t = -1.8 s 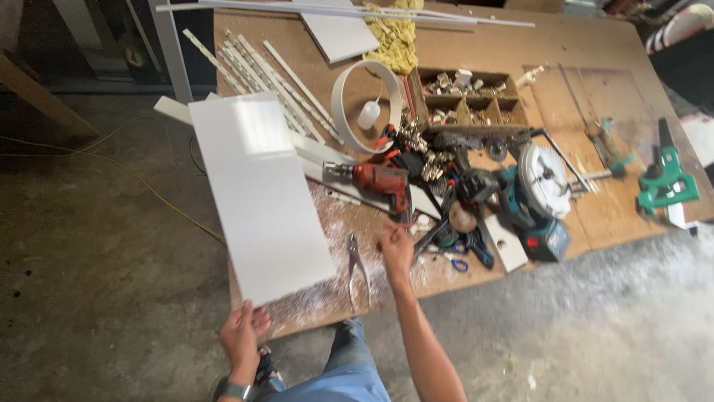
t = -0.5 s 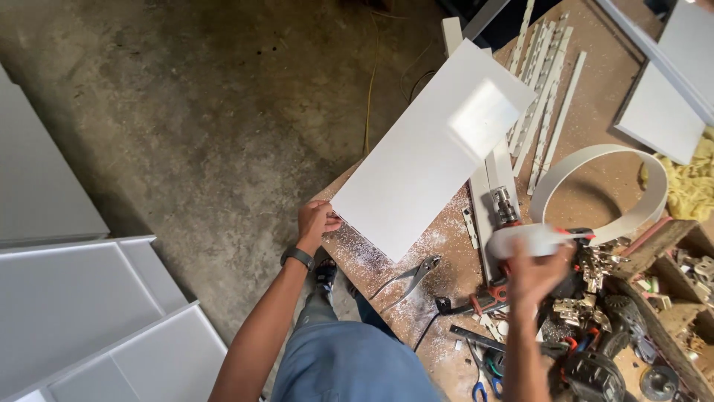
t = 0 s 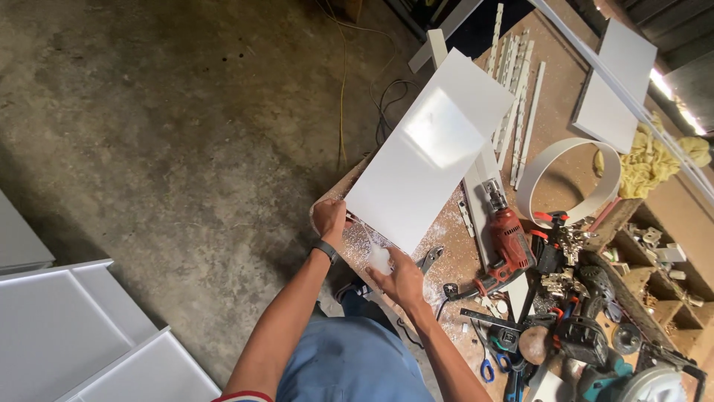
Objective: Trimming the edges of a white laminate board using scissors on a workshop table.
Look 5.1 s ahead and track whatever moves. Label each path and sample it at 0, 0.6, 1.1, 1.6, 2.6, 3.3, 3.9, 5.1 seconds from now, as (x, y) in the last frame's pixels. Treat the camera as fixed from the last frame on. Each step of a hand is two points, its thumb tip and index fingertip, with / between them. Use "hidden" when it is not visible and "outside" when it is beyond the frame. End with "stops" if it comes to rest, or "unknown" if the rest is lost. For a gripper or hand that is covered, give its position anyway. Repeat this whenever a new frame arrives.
small white glue bottle: (379, 258) (377, 259) (377, 257) (377, 257) (387, 266) (390, 266) (401, 276) (416, 282)
left hand: (340, 203)/(347, 212) (343, 206)/(343, 201) (340, 209)/(340, 202) (339, 210)/(340, 203) (338, 210)/(339, 202) stops
right hand: (368, 270)/(385, 252) (366, 268)/(383, 253) (365, 267)/(384, 250) (365, 266)/(379, 258) (377, 274)/(390, 270) (378, 276)/(391, 269) (391, 283)/(404, 277) (406, 290)/(417, 279)

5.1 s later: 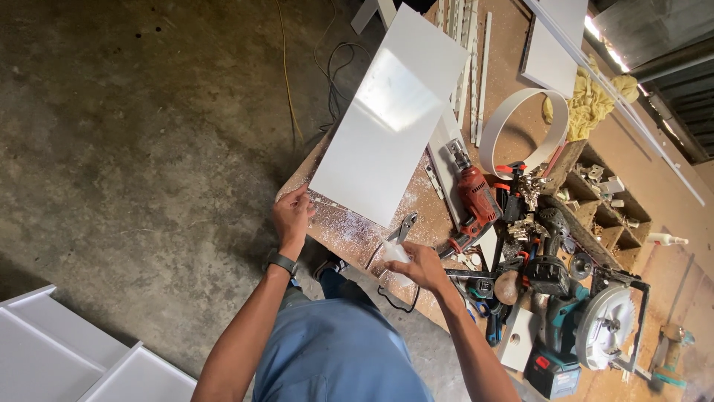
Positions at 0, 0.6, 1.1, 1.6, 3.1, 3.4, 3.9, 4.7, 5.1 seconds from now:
small white glue bottle: (396, 257) (398, 256) (409, 262) (410, 264) (431, 199) stops
left hand: (307, 195)/(306, 183) (307, 195)/(306, 184) (304, 193)/(304, 183) (304, 191)/(305, 185) (315, 203)/(307, 188) (315, 199)/(309, 183) (318, 198)/(315, 175) (331, 205)/(315, 179) (339, 208)/(319, 168)
right hand: (388, 266)/(396, 253) (389, 264)/(398, 252) (401, 272)/(408, 263) (400, 272)/(409, 263) (386, 193)/(391, 195) (386, 194)/(384, 196) stops

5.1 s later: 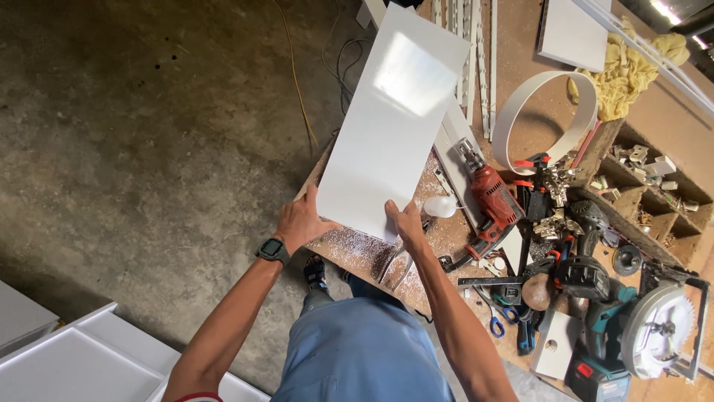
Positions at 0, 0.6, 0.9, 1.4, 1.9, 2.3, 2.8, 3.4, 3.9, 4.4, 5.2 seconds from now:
small white glue bottle: (440, 207) (440, 207) (440, 207) (440, 207) (440, 207) (440, 207) (440, 207) (440, 207) (440, 207) (440, 207) (425, 208)
left hand: (339, 228)/(315, 189) (324, 225)/(312, 180) (325, 221)/(313, 180) (321, 217)/(313, 176) (317, 211)/(310, 171) (312, 206)/(311, 168) (302, 200)/(313, 172) (334, 229)/(329, 173) (377, 244)/(380, 202) (374, 240)/(381, 199) (374, 246)/(383, 206)
right hand: (386, 204)/(385, 203) (383, 204)/(400, 192) (344, 237)/(391, 197) (345, 228)/(385, 201) (364, 234)/(378, 209) (387, 240)/(375, 215) (395, 253)/(377, 219) (376, 244)/(387, 211) (397, 248)/(394, 211) (433, 239)/(464, 221) (422, 220)/(428, 198)

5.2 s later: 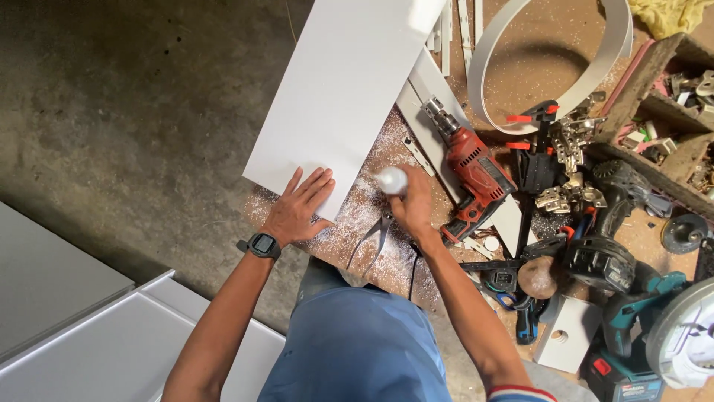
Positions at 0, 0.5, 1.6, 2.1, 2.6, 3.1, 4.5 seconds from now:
small white glue bottle: (392, 181) (390, 207) (383, 202) (384, 203) (384, 204) (387, 204) (427, 177)
right hand: (395, 194)/(397, 168) (412, 216)/(387, 188) (407, 205)/(378, 184) (408, 212)/(379, 184) (407, 217)/(380, 186) (409, 216)/(384, 186) (348, 181)/(350, 185)

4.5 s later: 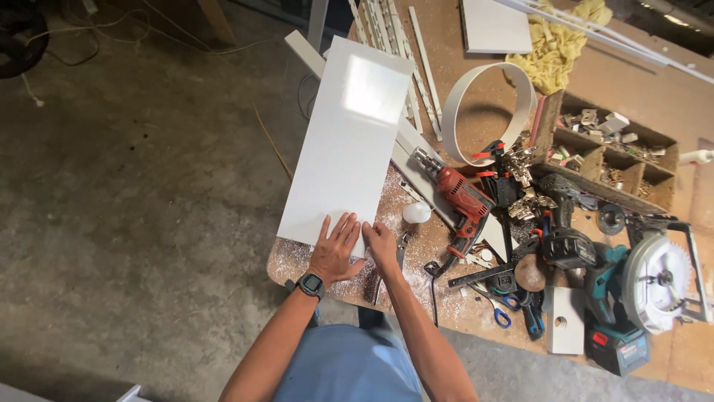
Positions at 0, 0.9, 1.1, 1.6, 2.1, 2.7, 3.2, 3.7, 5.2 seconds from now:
white laminate board: (346, 145) (347, 143) (346, 142) (346, 143) (348, 142) (350, 148) (347, 167) (345, 255) (244, 203)
left hand: (361, 261)/(357, 224) (363, 263)/(359, 224) (363, 262)/(358, 223) (363, 262)/(358, 223) (363, 262)/(359, 222) (299, 220)/(283, 206) (261, 218)/(267, 194) (90, 247)/(149, 224) unknown
right hand: (367, 224)/(366, 229) (368, 224)/(365, 231) (367, 223)/(366, 233) (367, 223)/(366, 234) (367, 222)/(365, 232) (367, 220)/(376, 206) (393, 209)/(420, 175) (638, 330)/(505, 269) (387, 339)/(383, 310)

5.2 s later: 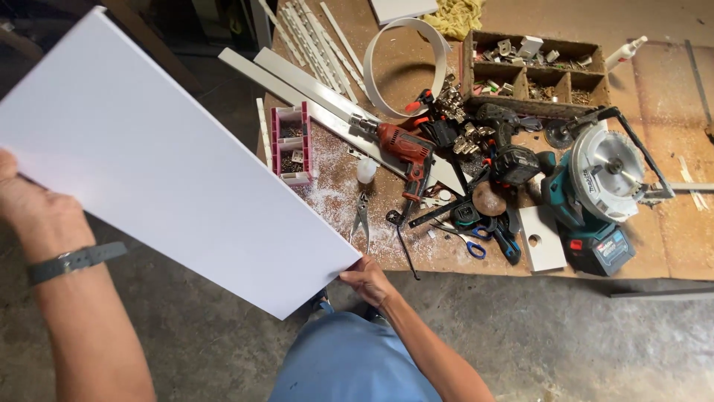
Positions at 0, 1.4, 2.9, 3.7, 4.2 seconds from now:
white laminate board: (178, 173) (187, 114) (276, 196) (249, 205) (231, 228)
right hand: (344, 276)/(338, 254) (346, 219)/(326, 226) (323, 227)/(325, 215) (393, 302)/(393, 295) (460, 277)/(474, 263)

